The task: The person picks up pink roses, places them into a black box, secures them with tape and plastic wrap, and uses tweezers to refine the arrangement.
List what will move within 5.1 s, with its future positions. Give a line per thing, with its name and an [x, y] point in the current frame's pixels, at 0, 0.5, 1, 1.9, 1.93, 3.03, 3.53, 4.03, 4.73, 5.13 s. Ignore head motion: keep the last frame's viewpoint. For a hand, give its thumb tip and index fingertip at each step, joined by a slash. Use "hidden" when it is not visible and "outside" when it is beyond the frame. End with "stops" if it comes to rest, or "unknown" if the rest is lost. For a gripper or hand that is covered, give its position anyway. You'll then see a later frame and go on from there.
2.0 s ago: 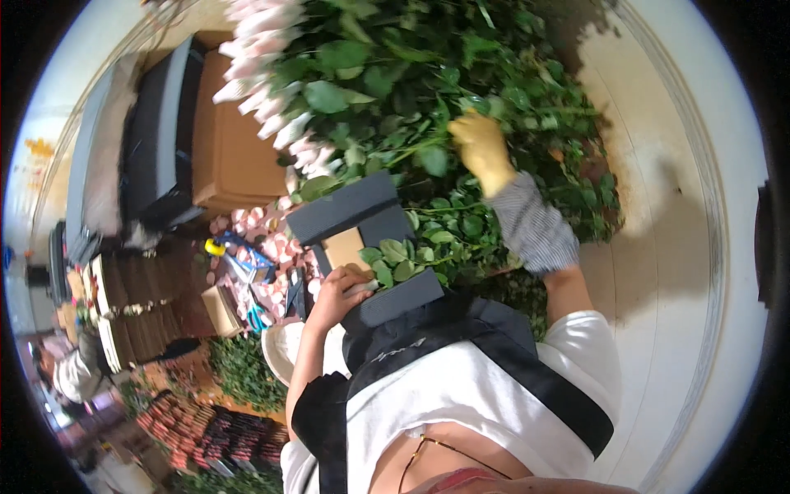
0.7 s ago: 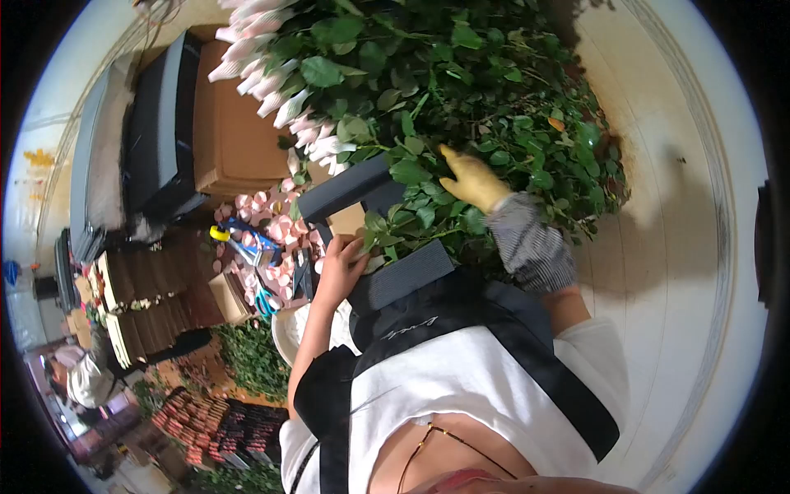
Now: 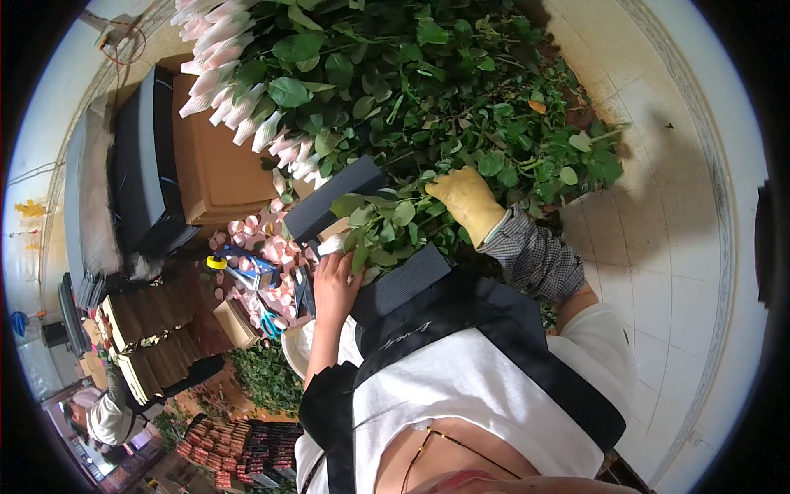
pink long-stemmed rose: hidden hidden [365, 160] [388, 188] [388, 191] [391, 209] hidden hidden hidden hidden
pink long-stemmed rose: hidden hidden hidden hidden hidden [421, 15] [400, 83] [382, 85] [442, 114] [469, 118]
left hand: [360, 271]/[355, 252] [356, 268]/[341, 238] [358, 269]/[339, 243] [358, 263]/[342, 237] [358, 262]/[341, 237] [359, 259]/[328, 233] [354, 258]/[332, 236] [357, 254]/[335, 231] [359, 255]/[337, 231] [355, 260]/[332, 238]
right hand: [450, 191]/[438, 189] [422, 145]/[407, 125] [446, 132]/[416, 126] [449, 166]/[438, 164] [450, 172]/[436, 169] [385, 40]/[383, 4] [418, 89]/[397, 77] [384, 74]/[385, 71] [453, 106]/[457, 108] [442, 66]/[440, 61]

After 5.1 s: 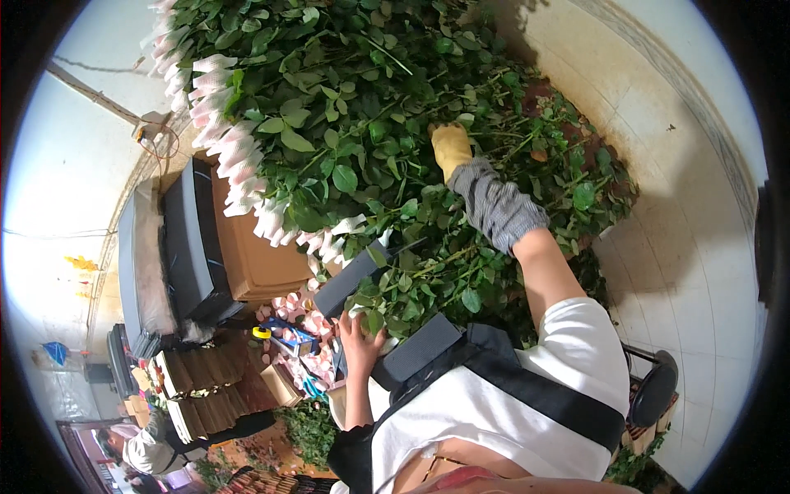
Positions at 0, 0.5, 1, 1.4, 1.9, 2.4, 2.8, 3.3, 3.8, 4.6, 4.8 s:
right hand: [440, 137]/[437, 132] [456, 109]/[447, 102] [525, 86]/[522, 82] [428, 172]/[423, 155] [444, 201]/[440, 201] [440, 189]/[432, 181] [454, 198]/[455, 197] [448, 185]/[453, 182] [436, 153]/[431, 152] [424, 143]/[419, 121] [384, 59]/[373, 40]

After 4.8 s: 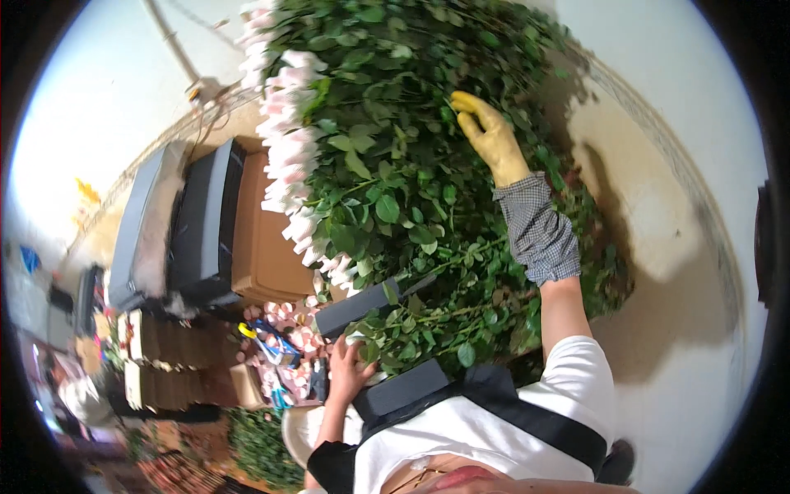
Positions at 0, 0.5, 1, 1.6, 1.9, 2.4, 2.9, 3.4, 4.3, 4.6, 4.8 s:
pink long-stemmed rose: hidden [383, 38] [383, 75] [487, 311] [476, 315] [359, 336] stops
pink long-stemmed rose: hidden hidden hidden hidden hidden hidden hidden [379, 42] [420, 306] [419, 310] [356, 326]
white mesh bud sleeve: hidden hidden hidden hidden hidden hidden hidden [261, 64] [352, 325] [366, 321] [347, 329]
left hand: [374, 364]/[360, 341] [377, 363]/[362, 342] [377, 360]/[364, 338] [379, 363]/[365, 339] [381, 361]/[368, 339] [373, 365]/[361, 341] [375, 364]/[361, 341] [376, 369]/[363, 346] [388, 357]/[373, 339] [385, 360]/[371, 338] [350, 372]/[346, 364]
right hand: [460, 117]/[457, 97] [422, 32]/[425, 27] [418, 66]/[425, 72] [630, 320]/[644, 316] [606, 297]/[616, 287] [622, 373]/[624, 373] [524, 161]/[531, 133] [431, 49]/[426, 37] [478, 297]/[473, 295] [474, 297]/[469, 287] [443, 319]/[427, 296]

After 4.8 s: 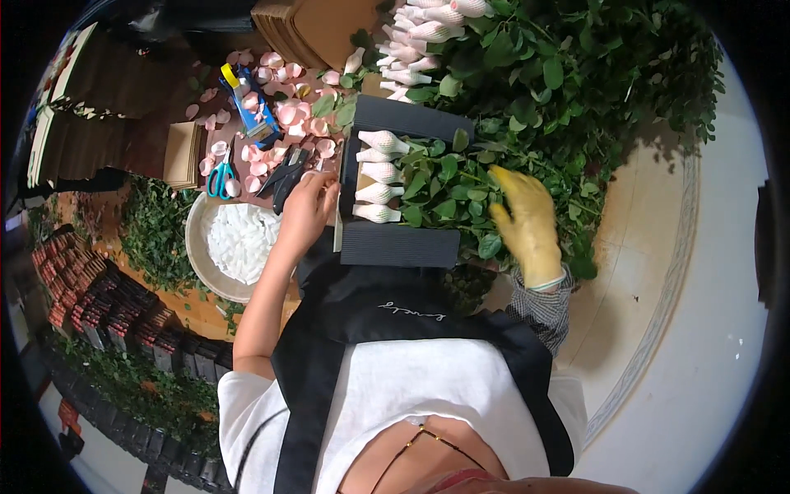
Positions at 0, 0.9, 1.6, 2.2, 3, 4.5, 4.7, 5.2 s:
pink long-stemmed rose: [380, 156] [380, 156] [380, 156] [380, 156] [389, 152] [396, 153] stops
white mesh bud sleeve: [377, 194] [377, 194] [302, 179] hidden hidden hidden hidden hidden
left hand: [340, 192]/[335, 179] [379, 206]/[358, 196] [293, 166]/[298, 168] [351, 161]/[357, 167] [351, 142]/[351, 149] [394, 163]/[389, 145] [388, 179]/[400, 165] [351, 155]/[347, 151]
right hand: [494, 200]/[498, 168] [398, 205]/[413, 195] [397, 202]/[404, 190] [409, 179]/[413, 171] [423, 161]/[426, 162] stops

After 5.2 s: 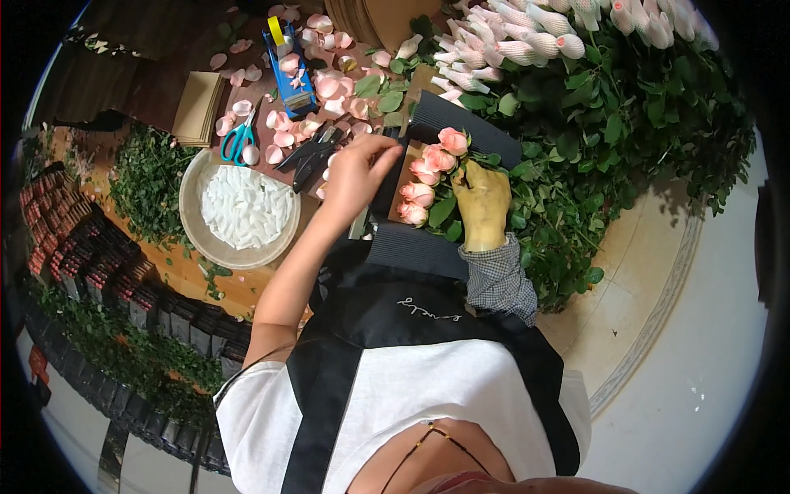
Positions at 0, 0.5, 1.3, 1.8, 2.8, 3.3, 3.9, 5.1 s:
pink long-stemmed rose: [420, 194] [420, 194] [420, 194] [422, 191] [428, 194] [465, 199] [474, 209] [461, 213]
left hand: [396, 151]/[392, 145] [425, 173]/[420, 165] [383, 186]/[381, 182] [386, 185]/[390, 173] [412, 193]/[417, 172] [443, 210]/[453, 186] [457, 225]/[462, 212] [449, 219]/[445, 214]
right hand: [457, 174]/[463, 170] [453, 174]/[463, 172] [436, 222]/[439, 192] [432, 216]/[443, 200] [440, 214]/[446, 196] [456, 215]/[455, 197] [464, 226]/[461, 208] [462, 231]/[460, 202]

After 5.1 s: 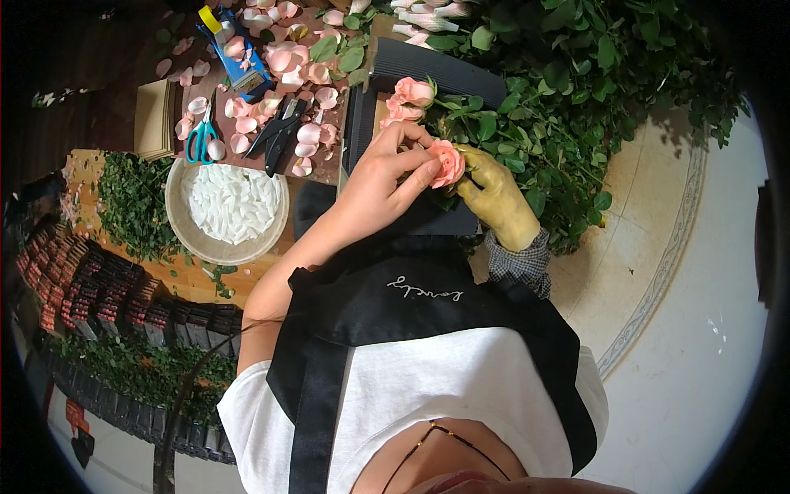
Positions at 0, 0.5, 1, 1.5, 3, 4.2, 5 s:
pink long-stemmed rose: [447, 164] [445, 168] [444, 173] [446, 169] [434, 166] [422, 157] [394, 142]
left hand: [434, 173]/[430, 167] [430, 175]/[427, 156] [437, 156]/[440, 146] [421, 169]/[418, 158] [414, 188]/[418, 172] [389, 143]/[384, 138] [355, 149]/[355, 142]
right hand: [455, 183]/[446, 152] [453, 182]/[443, 154] [454, 188]/[441, 164] [456, 179]/[441, 157] [450, 179]/[448, 156] [445, 170]/[443, 148] [409, 169]/[425, 151]

